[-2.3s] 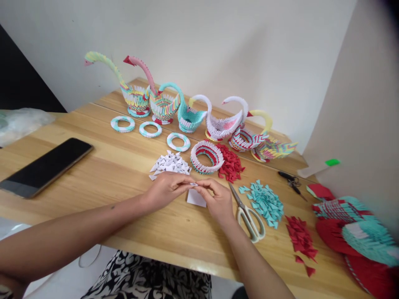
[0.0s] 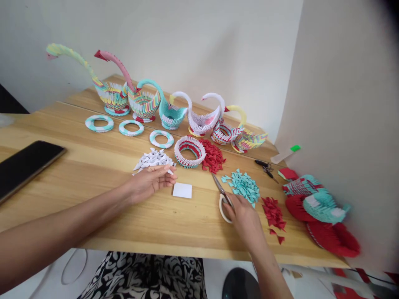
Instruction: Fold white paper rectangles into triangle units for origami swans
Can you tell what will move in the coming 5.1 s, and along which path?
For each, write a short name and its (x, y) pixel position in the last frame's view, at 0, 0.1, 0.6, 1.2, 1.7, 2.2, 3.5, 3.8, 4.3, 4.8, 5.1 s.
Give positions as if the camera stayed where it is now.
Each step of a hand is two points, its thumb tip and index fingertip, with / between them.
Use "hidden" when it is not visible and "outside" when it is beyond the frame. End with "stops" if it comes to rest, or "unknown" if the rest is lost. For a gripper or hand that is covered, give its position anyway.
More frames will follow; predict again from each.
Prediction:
cream-handled scissors: (224, 197) (223, 199) (194, 213) (194, 210) (195, 210) (188, 204) (191, 211) (190, 211) (186, 208) stops
left hand: (170, 168)/(175, 170) (171, 168)/(175, 172) (171, 171)/(177, 175) (173, 172)/(179, 177) (176, 172)/(179, 177) (175, 171)/(178, 175) (171, 166)/(175, 171) (172, 167)/(176, 174) (173, 168)/(176, 173) (173, 168)/(175, 172) (168, 166)/(173, 170)
right hand: (228, 204)/(225, 196) (227, 206)/(224, 198) (201, 219)/(195, 207) (202, 219)/(195, 206) (201, 218)/(196, 205) (194, 210)/(191, 195) (196, 216)/(189, 202) (194, 215)/(187, 202) (191, 213)/(186, 198) (186, 210)/(182, 196) (191, 216)/(185, 201)

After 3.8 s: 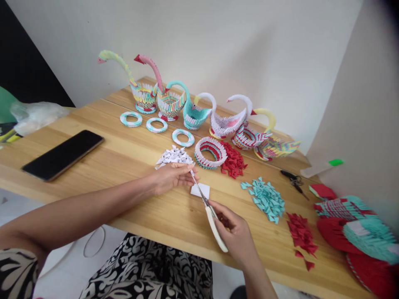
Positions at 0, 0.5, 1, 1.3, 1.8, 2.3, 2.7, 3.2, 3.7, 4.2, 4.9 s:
cream-handled scissors: (209, 211) (206, 207) (203, 207) (205, 209) (205, 207) (207, 208) (205, 204) (207, 208) stops
right hand: (213, 216)/(206, 202) (210, 214)/(205, 198) (205, 210)/(201, 196) (209, 217)/(203, 201) (209, 215)/(204, 200) (208, 210)/(204, 198) (209, 211)/(204, 197) (211, 216)/(205, 202) stops

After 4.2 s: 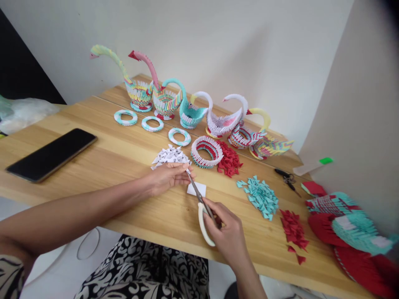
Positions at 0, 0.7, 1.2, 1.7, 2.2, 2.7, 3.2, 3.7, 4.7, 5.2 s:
white folded paper triangle: (188, 171) (187, 170) (188, 170) (187, 171) (188, 173) (191, 177) (195, 177) (195, 173) (197, 177) (196, 179)
cream-handled scissors: (203, 207) (202, 208) (201, 205) (201, 204) (244, 205) stops
left hand: (189, 166)/(192, 171) (188, 163)/(191, 169) (190, 164)/(193, 170) (190, 166)/(191, 172) (192, 165)/(190, 171) (194, 173)/(190, 180) (194, 174)/(195, 177) (194, 171)/(187, 180) (195, 177)/(195, 178) (195, 177)/(194, 182)
right hand: (206, 214)/(201, 200) (206, 217)/(201, 202) (205, 213)/(200, 199) (205, 212)/(200, 198) (248, 210)/(246, 202) (197, 182)/(195, 181) (199, 177)/(196, 181) (201, 179)/(199, 171) (202, 180)/(198, 179) (201, 179)/(198, 182)

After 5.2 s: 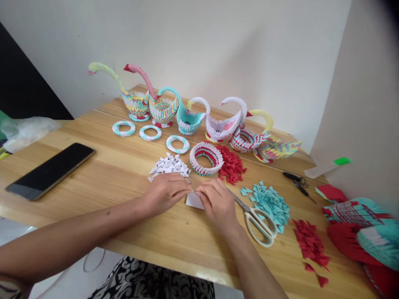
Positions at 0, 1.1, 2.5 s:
left hand: (191, 189)/(191, 194) (172, 159)/(176, 156) unknown
right hand: (198, 191)/(195, 194) (217, 240)/(209, 246) unknown

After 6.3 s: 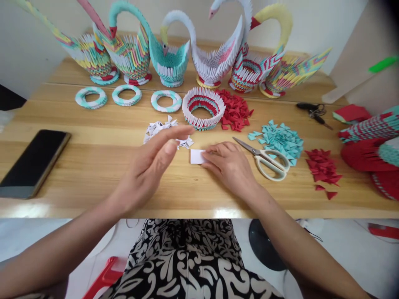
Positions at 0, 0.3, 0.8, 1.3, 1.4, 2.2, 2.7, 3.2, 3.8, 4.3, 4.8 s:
white paper rectangle: (199, 156) (199, 156) (201, 155) (197, 134) (194, 131) (199, 138) (198, 140) (198, 142) stops
left hand: (175, 143)/(193, 131) (202, 139)/(211, 135) (202, 150)/(205, 143) (190, 135)/(187, 143) (188, 131)/(185, 141) (195, 141)/(196, 148) (199, 146)/(198, 149) (196, 146)/(197, 153) (196, 146)/(196, 154) stops
right hand: (203, 163)/(202, 158) (205, 161)/(202, 157) (205, 153)/(208, 156) (221, 123)/(213, 111) (219, 124)/(212, 114) (209, 138)/(210, 140) (205, 141)/(203, 134) (204, 140)/(203, 137) (204, 140)/(204, 141) (202, 142)/(201, 142) (199, 144)/(196, 138)

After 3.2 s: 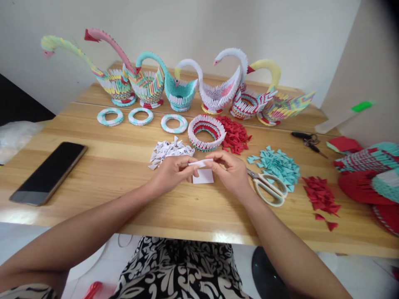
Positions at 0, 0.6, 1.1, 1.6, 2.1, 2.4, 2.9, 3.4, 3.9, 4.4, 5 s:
white paper rectangle: (201, 164) (200, 164) (196, 166) (198, 164) (199, 163) (202, 157) (198, 160) (197, 158) (195, 159) (194, 159) (191, 153)
left hand: (199, 167)/(199, 174) (199, 168)/(198, 174) (199, 167)/(195, 175) (199, 167)/(196, 175) (198, 166)/(195, 172) (195, 157)/(192, 163) (196, 162)/(194, 167) (196, 160)/(194, 166) (197, 162)/(195, 169) (195, 160)/(194, 168) (192, 153)/(189, 164)
right hand: (206, 162)/(206, 160) (206, 162)/(206, 163) (204, 164)/(203, 164) (202, 166)/(199, 159) (203, 165)/(202, 154) (206, 161)/(205, 149) (201, 165)/(199, 153) (203, 164)/(199, 158) (202, 164)/(201, 167) (201, 165)/(198, 168) (205, 167)/(205, 169)

